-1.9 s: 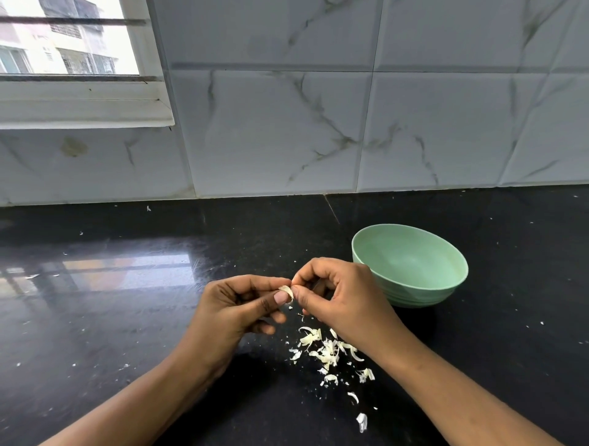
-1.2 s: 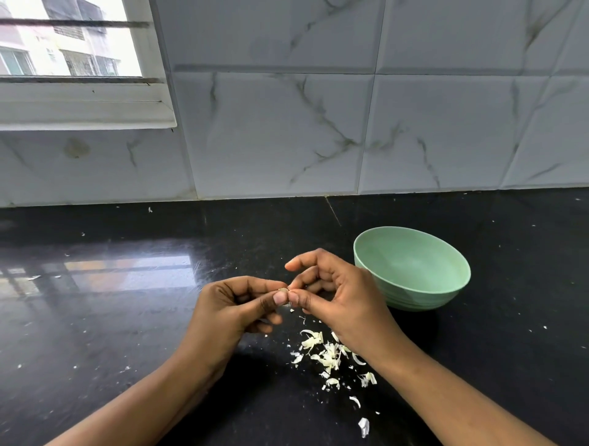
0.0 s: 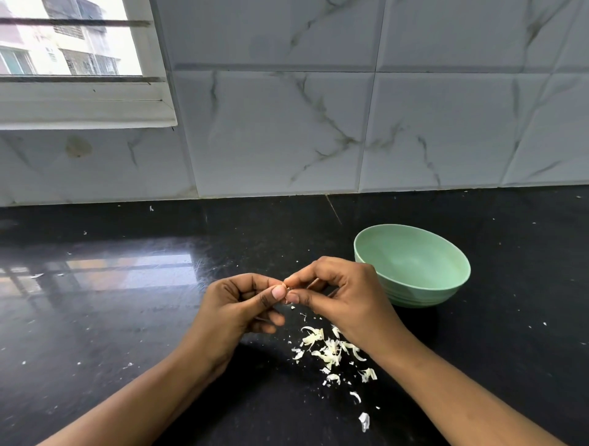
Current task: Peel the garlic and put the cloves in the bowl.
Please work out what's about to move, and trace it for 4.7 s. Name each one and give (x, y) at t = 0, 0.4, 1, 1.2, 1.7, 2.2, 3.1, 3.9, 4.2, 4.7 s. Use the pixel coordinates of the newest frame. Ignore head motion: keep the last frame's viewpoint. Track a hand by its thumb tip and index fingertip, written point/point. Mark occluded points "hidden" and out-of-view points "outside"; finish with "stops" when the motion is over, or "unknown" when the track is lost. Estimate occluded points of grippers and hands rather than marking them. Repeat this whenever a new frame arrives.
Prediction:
left hand: (287, 293)/(288, 294) (286, 296)/(292, 285) (284, 292)/(288, 287) (277, 287)/(283, 283) (283, 292)/(285, 288) (286, 296)/(288, 290) (287, 297)/(294, 293) (287, 294)/(288, 277) (287, 294)/(276, 275) (288, 300)/(271, 278)
right hand: (284, 297)/(284, 284) (285, 293)/(293, 294) (292, 291)/(299, 293) (303, 282)/(308, 284) (313, 287)/(315, 284) (309, 282)/(327, 288) (288, 292)/(287, 288) (290, 281)/(293, 283) (290, 283)/(291, 285) (289, 289)/(284, 284)

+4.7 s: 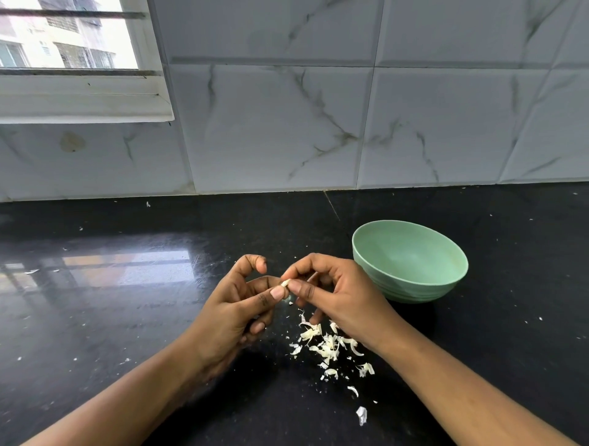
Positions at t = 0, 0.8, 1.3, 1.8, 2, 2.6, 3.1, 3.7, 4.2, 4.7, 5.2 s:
small garlic clove: (285, 284) (288, 287) (296, 289) (302, 281) (293, 291) (294, 291) (299, 291) (291, 288) stops
left hand: (287, 296)/(269, 274) (287, 294)/(274, 287) (284, 297)/(273, 288) (302, 308)/(300, 285) (296, 300)/(300, 292) (298, 301)/(291, 300) (303, 300)/(297, 296) (278, 272)/(281, 304) (289, 288)/(289, 306) (289, 286)/(292, 304) (289, 295)/(294, 302)
right hand: (287, 284)/(282, 280) (289, 286)/(293, 293) (295, 276)/(303, 291) (304, 274)/(302, 292) (291, 283)/(294, 301) (303, 273)/(309, 289) (297, 292)/(299, 293) (293, 287)/(291, 285) (291, 287)/(293, 288) (290, 289)/(292, 288) (288, 296)/(291, 295)

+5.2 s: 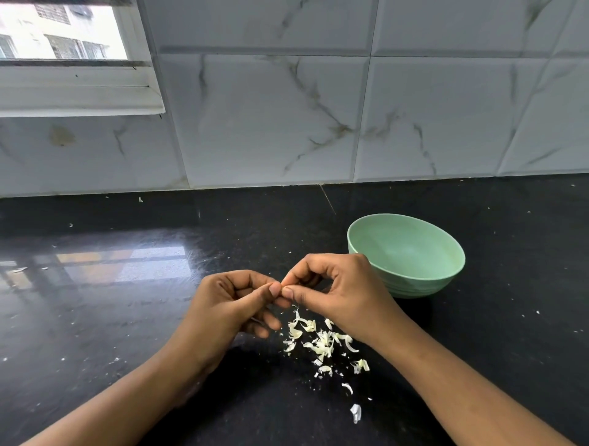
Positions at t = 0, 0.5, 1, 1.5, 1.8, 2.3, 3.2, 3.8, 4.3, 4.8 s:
left hand: (282, 291)/(286, 298) (271, 288)/(281, 296) (280, 287)/(286, 297) (284, 293)/(289, 295) (291, 294)/(285, 307) (285, 294)/(281, 303) (293, 294)/(289, 304) (285, 290)/(289, 305) (295, 292)/(290, 309) (298, 292)/(290, 308)
right hand: (281, 293)/(283, 292) (279, 287)/(281, 285) (286, 285)/(284, 285) (280, 289)/(285, 288) (281, 291)/(281, 289) (279, 283)/(278, 282) (293, 277)/(294, 277) (288, 285)/(287, 287) (286, 290)/(283, 287) (280, 296)/(285, 289)

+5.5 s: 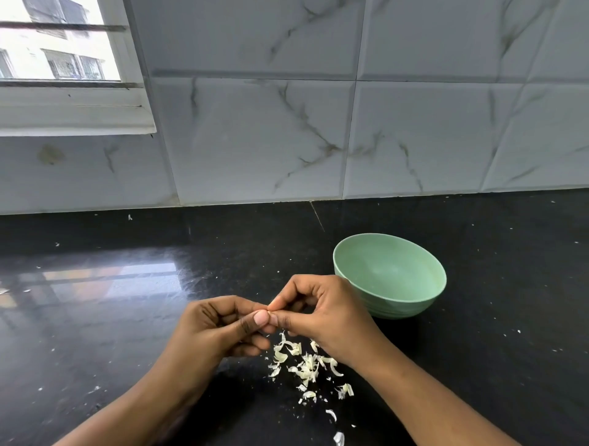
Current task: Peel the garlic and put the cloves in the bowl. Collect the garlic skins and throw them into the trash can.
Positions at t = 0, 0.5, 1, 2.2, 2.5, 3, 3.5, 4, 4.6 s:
small garlic clove: (269, 313) (268, 308) (274, 307) (392, 297) (395, 300) hidden hidden hidden hidden
green bowl: (390, 274) (390, 274) (390, 274) (409, 309) (409, 306) (410, 295) (421, 303) stops
left hand: (275, 332)/(275, 315) (274, 324)/(265, 309) (266, 303)/(273, 313) (338, 284)/(358, 244) (336, 283)/(353, 245) (337, 272)/(347, 245) (277, 286)/(272, 264) (265, 327)/(270, 292) (263, 434)/(260, 324)
right hand: (262, 318)/(271, 314) (266, 312)/(271, 309) (275, 309)/(278, 305) (402, 291)/(387, 293) (394, 300)/(388, 294) (405, 273)/(402, 270) (334, 337)/(319, 311) (312, 332)/(307, 294) (344, 403)/(360, 335)

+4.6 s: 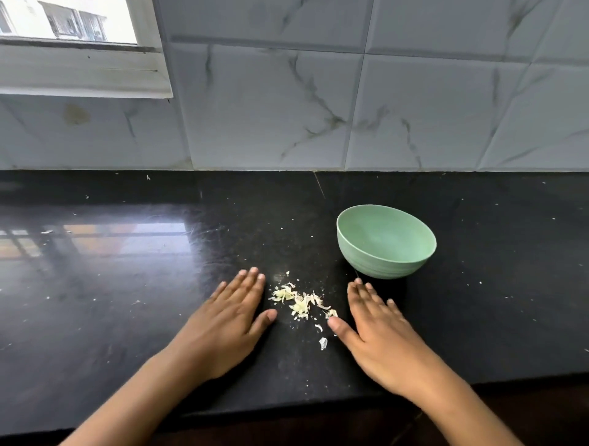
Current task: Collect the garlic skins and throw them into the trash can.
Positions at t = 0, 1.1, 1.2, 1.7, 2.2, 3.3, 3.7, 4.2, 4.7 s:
pile of garlic skins: (301, 303) (302, 300) (303, 301) (303, 301) (303, 301) (307, 307) (308, 311) (309, 306) (301, 315)
left hand: (268, 320)/(266, 262) (281, 329)/(281, 273) (277, 293)/(273, 255) (289, 274)/(305, 265) (302, 241)/(311, 227) (289, 335)/(293, 286) (251, 370)/(258, 339) (274, 356)/(269, 290) (265, 368)/(270, 316)
right hand: (329, 317)/(346, 276) (314, 312)/(318, 275) (320, 285)/(320, 255) (303, 253)/(300, 233) (331, 252)/(322, 230) (324, 329)/(321, 287) (292, 428)/(275, 365) (322, 322)/(329, 280) (314, 301)/(281, 298)

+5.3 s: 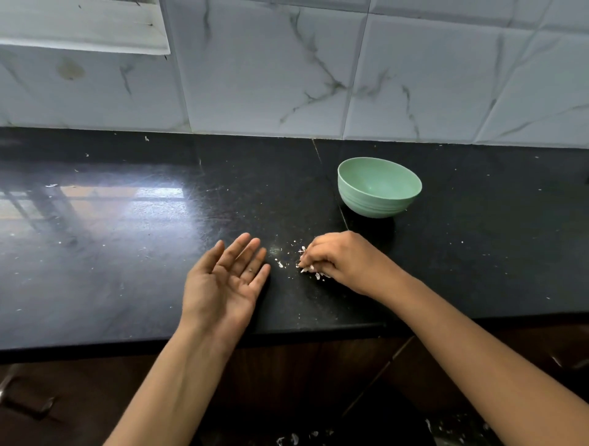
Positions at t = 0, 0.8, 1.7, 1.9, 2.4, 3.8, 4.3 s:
pile of garlic skins: (312, 268) (284, 251) (266, 271) (255, 285) (239, 280) (271, 349) (283, 347)
small bunch of garlic skin scraps: hidden (325, 271) (325, 271) (313, 276) (311, 276) (314, 280) (317, 258)
left hand: (229, 242)/(255, 235) (276, 232)/(295, 221) (256, 247)/(282, 228) (245, 258)/(271, 239) (225, 256)/(251, 233) (264, 306)/(299, 295) (275, 306)/(315, 298)
right hand: (310, 269)/(301, 266) (294, 229)/(263, 238) (351, 245)/(329, 234) (326, 258)/(300, 252) (319, 256)/(289, 257) (317, 284)/(295, 268) (316, 256)/(311, 252)

